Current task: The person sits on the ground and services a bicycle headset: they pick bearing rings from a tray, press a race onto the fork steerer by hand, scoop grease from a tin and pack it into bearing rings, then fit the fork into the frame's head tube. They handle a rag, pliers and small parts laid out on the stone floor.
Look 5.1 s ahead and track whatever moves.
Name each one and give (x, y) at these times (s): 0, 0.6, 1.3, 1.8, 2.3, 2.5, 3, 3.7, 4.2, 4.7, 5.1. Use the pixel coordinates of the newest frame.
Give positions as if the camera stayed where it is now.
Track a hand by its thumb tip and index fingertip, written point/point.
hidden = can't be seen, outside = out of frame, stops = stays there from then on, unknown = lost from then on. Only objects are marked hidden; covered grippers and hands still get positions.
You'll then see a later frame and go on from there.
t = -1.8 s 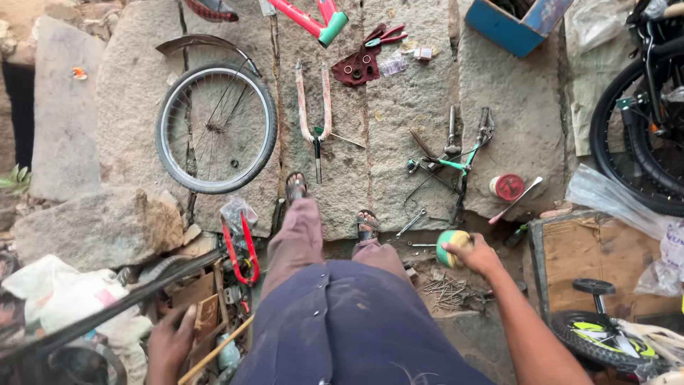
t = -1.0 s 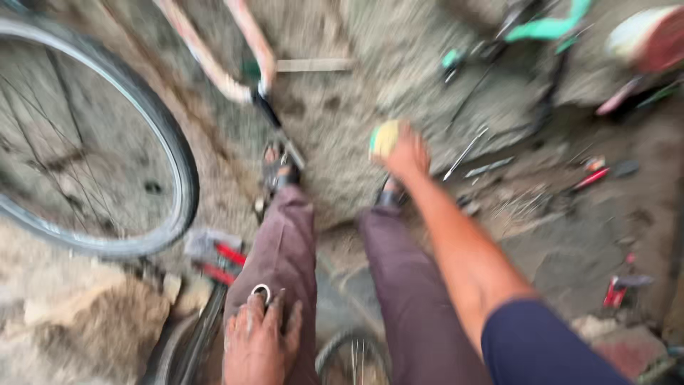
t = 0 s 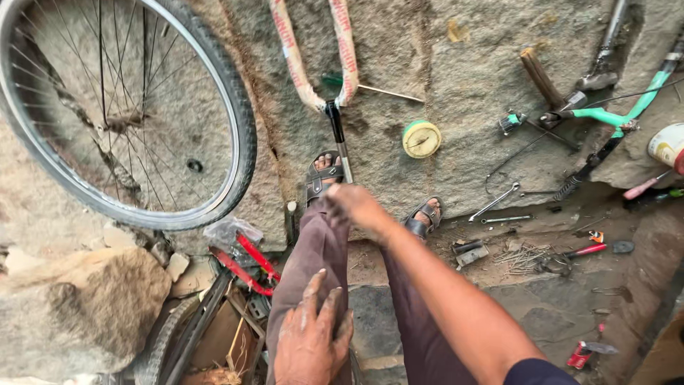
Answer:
left hand: (350, 320)/(338, 287) (362, 306)/(348, 275) (363, 193)/(360, 179) (521, 153)/(545, 121) outside outside outside outside (487, 98)/(496, 72) (486, 123)/(516, 90) (488, 120)/(516, 87)
right hand: (328, 188)/(321, 202) (392, 268)/(390, 273) (452, 192)/(433, 198) (534, 137)/(502, 121) (494, 106)/(467, 98) (481, 108)/(460, 101) (459, 122)/(458, 110) (474, 141)/(489, 112) (519, 106)/(510, 86) (511, 116)/(512, 104) (512, 115)/(506, 106)

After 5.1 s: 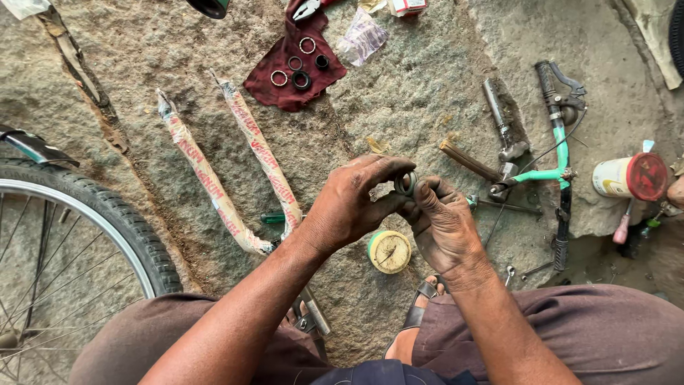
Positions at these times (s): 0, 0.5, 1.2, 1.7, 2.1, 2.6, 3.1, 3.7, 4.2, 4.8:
wrapped bicycle fork: (271, 246) (271, 246) (271, 246) (271, 246) (271, 246) (269, 245) (326, 156) (302, 109) (319, 118) (307, 128)
steel race ring: hidden hidden hidden hidden hidden hidden hidden (429, 200) outside outside
small steel ring: hidden hidden hidden hidden (391, 213) (386, 255) (396, 249) (391, 257) stops
left hand: (407, 201)/(412, 162) (219, 15)/(188, 4) (230, 5)/(197, 1) (241, 45)/(220, 23) (389, 219)/(388, 216) (291, 285)/(299, 276) (369, 170)/(373, 150) (384, 121)/(361, 90) (386, 147)/(380, 86) (394, 153)/(382, 85)
right hand: (427, 190)/(418, 185) (440, 183)/(416, 188) (450, 194)/(429, 200) (433, 205)/(424, 204) (394, 212)/(387, 201) (375, 259)/(388, 251) (387, 255)/(396, 243) (419, 187)/(415, 192) outside outside

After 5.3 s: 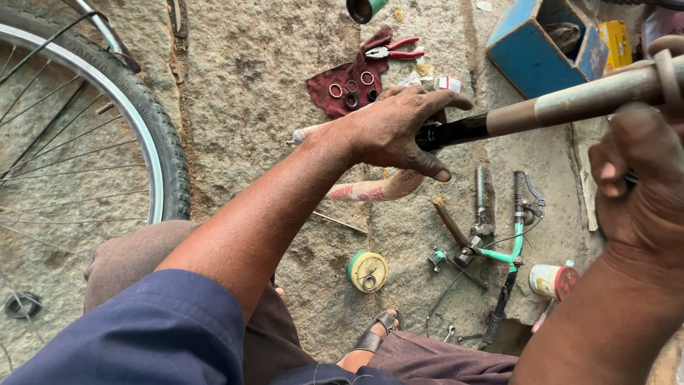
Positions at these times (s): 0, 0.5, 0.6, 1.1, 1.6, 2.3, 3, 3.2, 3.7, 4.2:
wrapped bicycle fork: (427, 137) (418, 133) (420, 133) (419, 132) (430, 137) (440, 148) (438, 156) (440, 157) (438, 147) (471, 135)
steel race ring: (668, 79) (651, 79) (639, 79) (592, 92) (597, 111) (573, 139) (463, 157) (468, 157) (463, 146) (504, 121)
left hand: (444, 183)/(469, 102) (454, 172)/(450, 130) (443, 170)/(447, 126) (434, 178)/(442, 128) (441, 178)/(430, 140) (447, 176)/(433, 148) (447, 179)/(442, 150) (451, 180)/(448, 155) (449, 170)/(437, 146) (486, 173)/(498, 132)
right hand: (641, 110)/(639, 95) (659, 136)/(652, 155) (636, 128)/(633, 144) (590, 109)/(600, 92) (589, 110)/(606, 90) (574, 149)/(590, 118) (462, 170)/(472, 146) (461, 171)/(476, 146) (456, 157)/(470, 137) (526, 130)/(529, 73)

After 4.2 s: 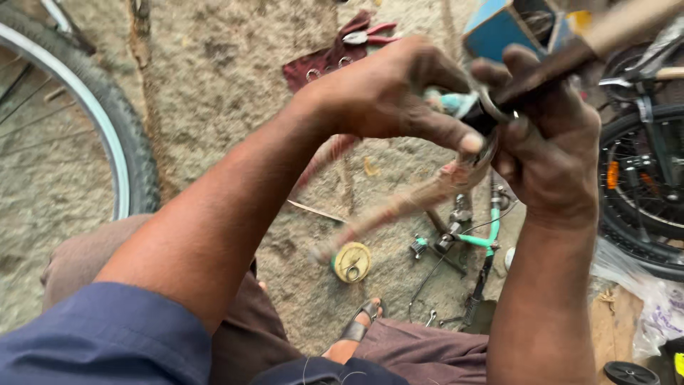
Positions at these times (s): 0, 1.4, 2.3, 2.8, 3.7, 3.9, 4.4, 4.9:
wrapped bicycle fork: (462, 115) (491, 120) (385, 175) (288, 192) (258, 219) stops
maroon rag: (321, 62) (321, 62) (321, 62) (321, 62) (321, 62) (321, 62) (347, 90) (330, 129)
steel race ring: (488, 104) (485, 113) (530, 248) hidden hidden hidden hidden hidden
caged ball bearing ring: (344, 65) (344, 65) (344, 65) (344, 65) (344, 65) (344, 65) (344, 65) (331, 116)
caged ball bearing ring: (312, 80) (312, 80) (312, 80) (312, 80) (312, 80) (312, 80) (312, 80) (307, 143)
left hand: (471, 158)/(481, 116) (456, 169)/(466, 112) (361, 176)/(366, 172) (293, 188)/(295, 184) (295, 207)/(297, 195) (319, 166)/(318, 143) (318, 175)/(303, 129) (315, 222)/(306, 180)
right hand: (511, 113)/(514, 54) (491, 135)/(509, 68) (521, 227)/(511, 212) (350, 266)/(343, 264) (350, 287)/(350, 291) (351, 292)/(355, 294) (351, 299)/(350, 303) (344, 286)/(348, 288)

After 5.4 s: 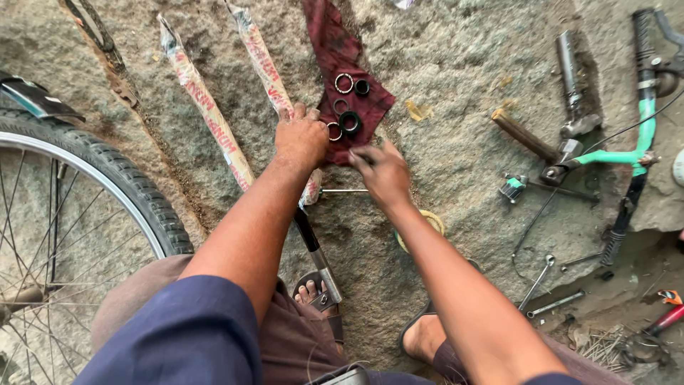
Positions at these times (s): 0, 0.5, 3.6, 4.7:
maroon rag: (348, 98) (361, 129) stops
white grease tub: (679, 168) hidden (457, 247) (438, 167)
round red lid: hidden hidden (475, 259) (514, 228)
steel bearing cup: hidden (373, 136) (364, 110) (364, 110)
left hand: (318, 140)/(316, 133) (317, 133)/(318, 125) (330, 47)/(328, 58) (325, 61)/(322, 56)
right hand: (350, 160)/(356, 154) (375, 135)/(372, 118) (467, 294)/(465, 235) (511, 219)/(516, 218)

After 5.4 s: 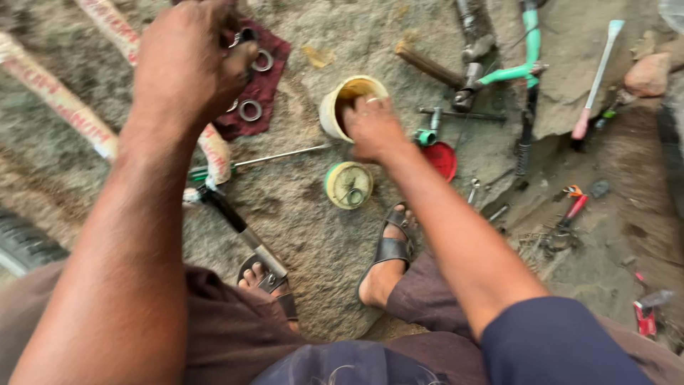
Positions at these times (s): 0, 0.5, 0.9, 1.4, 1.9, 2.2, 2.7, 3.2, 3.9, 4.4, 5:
steel bearing cup: (262, 60) (262, 60) (262, 60) (262, 60) (262, 60) (262, 60) (257, 50) outside (381, 49) stops
small steel ring: (354, 196) (354, 196) (353, 194) (355, 77) (356, 191) stops
left hand: (249, 53)/(235, 30) (271, 54)/(256, 44) (277, 52)/(259, 39) (306, 75)/(304, 57) (217, 98)/(213, 87) (245, 104)/(247, 103) (271, 39)/(255, 35) outside (369, 56)/outside (385, 78)/outside (383, 76)/outside
right hand: (356, 147)/(352, 117) (366, 152)/(378, 121) (358, 192)/(356, 172) (351, 88)/(361, 60) (358, 187)/(361, 167) (354, 154)/(359, 136) (332, 153)/(339, 129) (358, 83)/(359, 42) (397, 169)/(437, 80) (398, 194)/(483, 79) (395, 198)/(498, 69)

